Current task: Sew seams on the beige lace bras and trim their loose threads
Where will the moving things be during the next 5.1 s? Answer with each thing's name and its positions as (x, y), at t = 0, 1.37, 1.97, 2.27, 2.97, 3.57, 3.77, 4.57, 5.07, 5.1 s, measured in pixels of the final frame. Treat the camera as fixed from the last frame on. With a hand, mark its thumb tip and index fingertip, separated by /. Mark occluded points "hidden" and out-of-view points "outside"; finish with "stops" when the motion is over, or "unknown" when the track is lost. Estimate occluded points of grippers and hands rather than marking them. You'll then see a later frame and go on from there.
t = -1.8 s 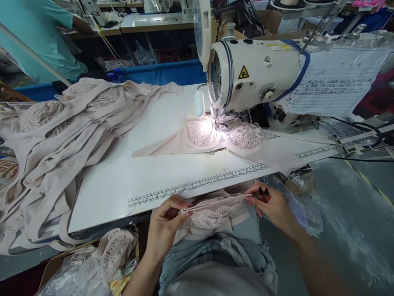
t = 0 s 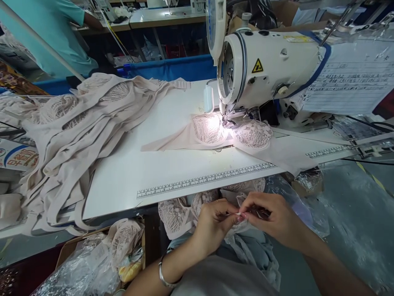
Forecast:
beige lace bra: (228, 212) (181, 230) (192, 213) stops
beige lace bra: (231, 136) (231, 136) (231, 136) (227, 134) (227, 135) (225, 134) (225, 134) stops
black thread snips: (261, 213) hidden (237, 176) (247, 128) (242, 137) (240, 138) stops
left hand: (246, 214)/(243, 217) (180, 221)/(173, 232) (220, 156)/(220, 157) (220, 144)/(221, 146) (217, 140)/(223, 135) (213, 135)/(220, 133) (211, 133)/(219, 133) (211, 129)/(218, 132) stops

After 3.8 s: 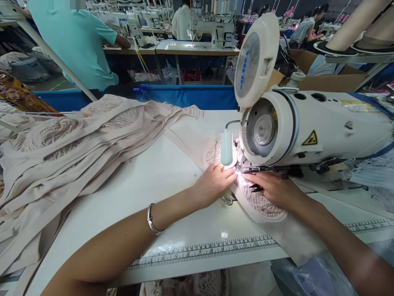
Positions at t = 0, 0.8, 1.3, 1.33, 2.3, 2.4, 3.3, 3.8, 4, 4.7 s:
black thread snips: (256, 188) (254, 188) (254, 189) (255, 189) (255, 180) (254, 181) (252, 181) (255, 186) stops
left hand: (223, 177)/(233, 177) (223, 173)/(231, 175) (225, 173)/(232, 175) (225, 173)/(232, 175) (243, 198)/(235, 184) (242, 197)/(235, 184) (244, 195)/(241, 178) (243, 195)/(240, 179) (241, 194)/(240, 178) (231, 187)/(237, 176)
right hand: (263, 185)/(242, 175) (263, 185)/(241, 175) (263, 186)/(242, 176) (263, 187)/(242, 175) (256, 182)/(253, 179) (259, 183)/(251, 178) (257, 180)/(246, 175) (262, 182)/(241, 175) (263, 183)/(241, 176) unknown

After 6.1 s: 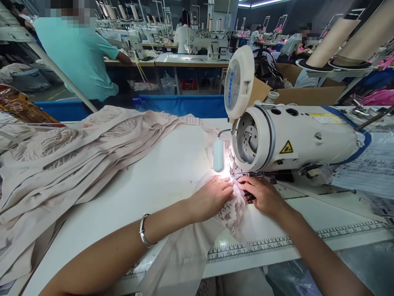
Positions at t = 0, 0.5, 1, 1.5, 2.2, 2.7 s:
beige lace bra: (228, 178) (223, 175) (216, 174) (217, 171) (214, 163) (212, 164)
left hand: (232, 193)/(228, 200) (227, 188)/(225, 191) (226, 188)/(223, 192) (223, 187)/(225, 191) (228, 188)/(228, 191) (230, 192)/(229, 196)

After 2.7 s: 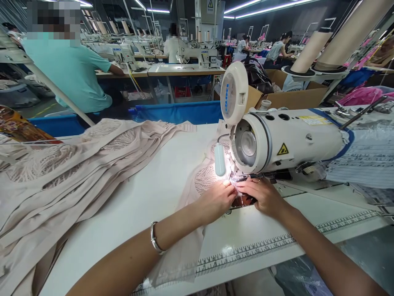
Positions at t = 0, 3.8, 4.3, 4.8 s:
beige lace bra: (214, 169) (203, 155) stops
beige lace bra: (77, 151) (217, 242) (216, 249) (221, 246)
black thread snips: (247, 199) (239, 239) (227, 247) (239, 244)
left hand: (233, 195)/(232, 198) (208, 254)/(207, 261) (219, 259)/(208, 273) unknown
right hand: (251, 189)/(238, 192) (225, 230)/(227, 241) (208, 255)/(225, 262) (221, 247)/(235, 260)

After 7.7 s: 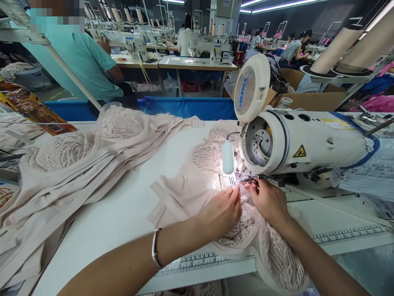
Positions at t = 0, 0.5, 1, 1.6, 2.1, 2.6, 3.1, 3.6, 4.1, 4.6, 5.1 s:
black thread snips: (254, 183) (252, 182) hidden hidden hidden hidden (247, 198) (244, 201) stops
left hand: (242, 207)/(239, 193) (241, 210)/(240, 197) (240, 210)/(240, 198) (238, 211)/(239, 200) (240, 211)/(240, 198) (240, 211)/(242, 196) (241, 205)/(241, 193) (241, 204)/(242, 190) (240, 203)/(241, 188) (241, 202)/(240, 186) (241, 203)/(239, 185)
right hand: (250, 184)/(249, 185) (246, 183)/(253, 192) (243, 184)/(252, 189) (243, 184)/(248, 190) (243, 184)/(249, 190) (246, 185)/(256, 192) (248, 192)/(243, 192) (247, 195)/(238, 185) stops

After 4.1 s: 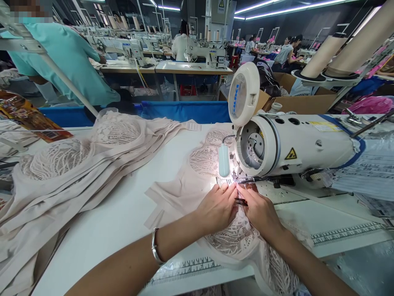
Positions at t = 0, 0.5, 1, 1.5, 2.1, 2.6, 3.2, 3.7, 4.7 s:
beige lace bra: (255, 230) (256, 230) (255, 230) (255, 229) (246, 218) (243, 217) (242, 209) (242, 207) (243, 205)
black thread snips: (241, 201) (241, 202) (240, 201) (245, 200) (247, 195) (260, 211) (248, 201) (251, 201) (254, 196)
left hand: (238, 206)/(239, 191) (239, 205)/(237, 189) (239, 205)/(237, 188) (235, 212)/(238, 204) (237, 209)/(229, 202) (236, 210)/(230, 211) (243, 211)/(233, 208) (242, 214)/(232, 201) (241, 209)/(234, 198)
right hand: (244, 197)/(235, 186) (244, 196)/(235, 185) (245, 196)/(235, 185) (249, 196)/(238, 187) (248, 193)/(240, 193) (257, 208)/(253, 208) (254, 201)/(237, 185) (255, 199)/(238, 190) (253, 199)/(245, 188)

